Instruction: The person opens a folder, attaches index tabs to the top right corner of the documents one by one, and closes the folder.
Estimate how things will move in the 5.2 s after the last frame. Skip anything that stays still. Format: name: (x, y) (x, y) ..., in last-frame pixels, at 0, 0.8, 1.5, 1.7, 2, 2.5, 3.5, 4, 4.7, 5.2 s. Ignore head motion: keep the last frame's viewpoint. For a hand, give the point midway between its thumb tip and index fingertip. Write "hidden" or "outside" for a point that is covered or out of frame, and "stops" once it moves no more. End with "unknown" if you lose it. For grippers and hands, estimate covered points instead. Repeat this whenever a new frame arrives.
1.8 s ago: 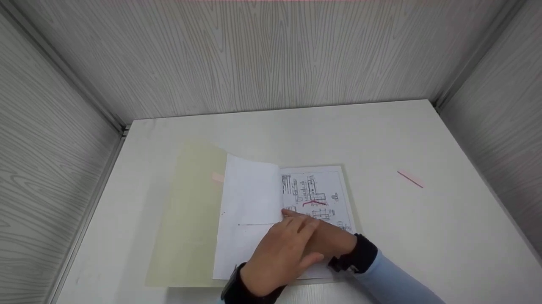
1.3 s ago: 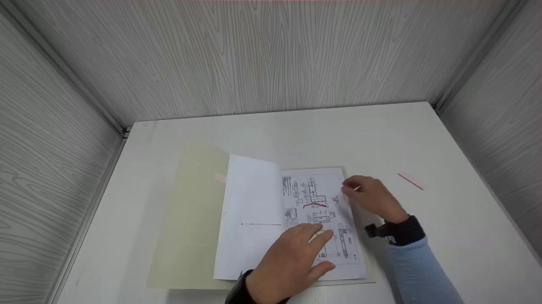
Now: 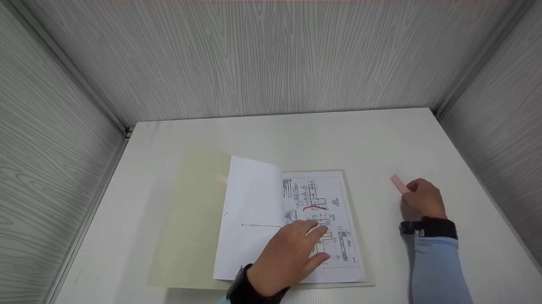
pad of pink index tabs: (401, 185) (315, 220) (312, 218) (312, 219) (312, 215) (314, 215) hidden hidden (336, 190) (415, 180)
left hand: (325, 238) (311, 214) (309, 215) (310, 216) (307, 212) (309, 212) (315, 216) stops
right hand: (403, 187) (317, 209) (320, 207) (319, 207) (321, 204) (318, 202) (308, 211) (309, 212) (340, 183) (414, 177)

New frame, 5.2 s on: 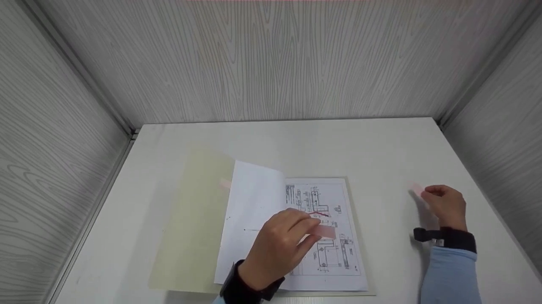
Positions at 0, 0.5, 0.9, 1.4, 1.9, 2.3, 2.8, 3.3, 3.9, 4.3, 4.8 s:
pad of pink index tabs: (418, 190) (426, 198) (430, 201) (433, 205) (436, 209) stops
single pink index tab: (324, 231) (323, 231) (324, 232) (321, 227) (324, 228) (326, 225) (321, 228) (344, 197) stops
left hand: (318, 225) (318, 225) (318, 226) (313, 222) (315, 224) (311, 220) (312, 220) (340, 247) (337, 271) (334, 273) (333, 274)
right hand: (417, 187) (427, 196) (430, 196) (400, 174) (310, 216) (314, 216) (316, 221) (334, 192) stops

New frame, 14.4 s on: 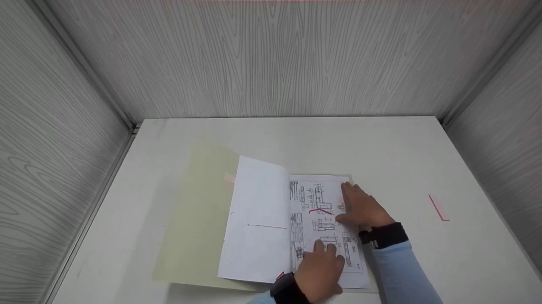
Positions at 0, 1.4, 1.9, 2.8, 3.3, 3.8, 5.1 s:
single pink index tab: hidden hidden (271, 166) (231, 179) stops
technical drawing sheet with a bent red mark: (326, 226) (305, 218) (283, 213) (258, 219) stops
left hand: (336, 273) (359, 275) (368, 290) (305, 228) (299, 225) (299, 226) (324, 251)
right hand: (335, 196) (320, 190) (297, 207) (286, 222) (287, 217) (288, 224) (429, 189)

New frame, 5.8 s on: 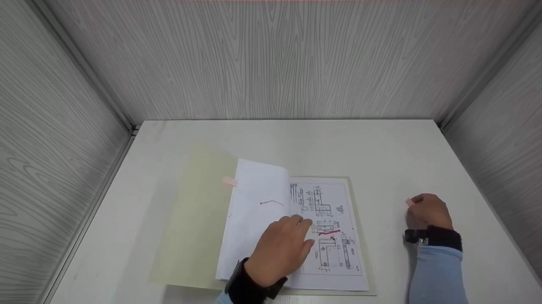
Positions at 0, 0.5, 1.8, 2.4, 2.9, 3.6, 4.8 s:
pad of pink index tabs: (411, 203) (336, 202) (324, 225) (306, 223) (319, 221) (325, 219) (339, 222)
left hand: (309, 227) (308, 211) (317, 222) (304, 209) (311, 216) (310, 216) (315, 222)
right hand: (406, 198) (331, 183) (321, 201) (314, 214) (324, 205) (324, 203) (316, 217)

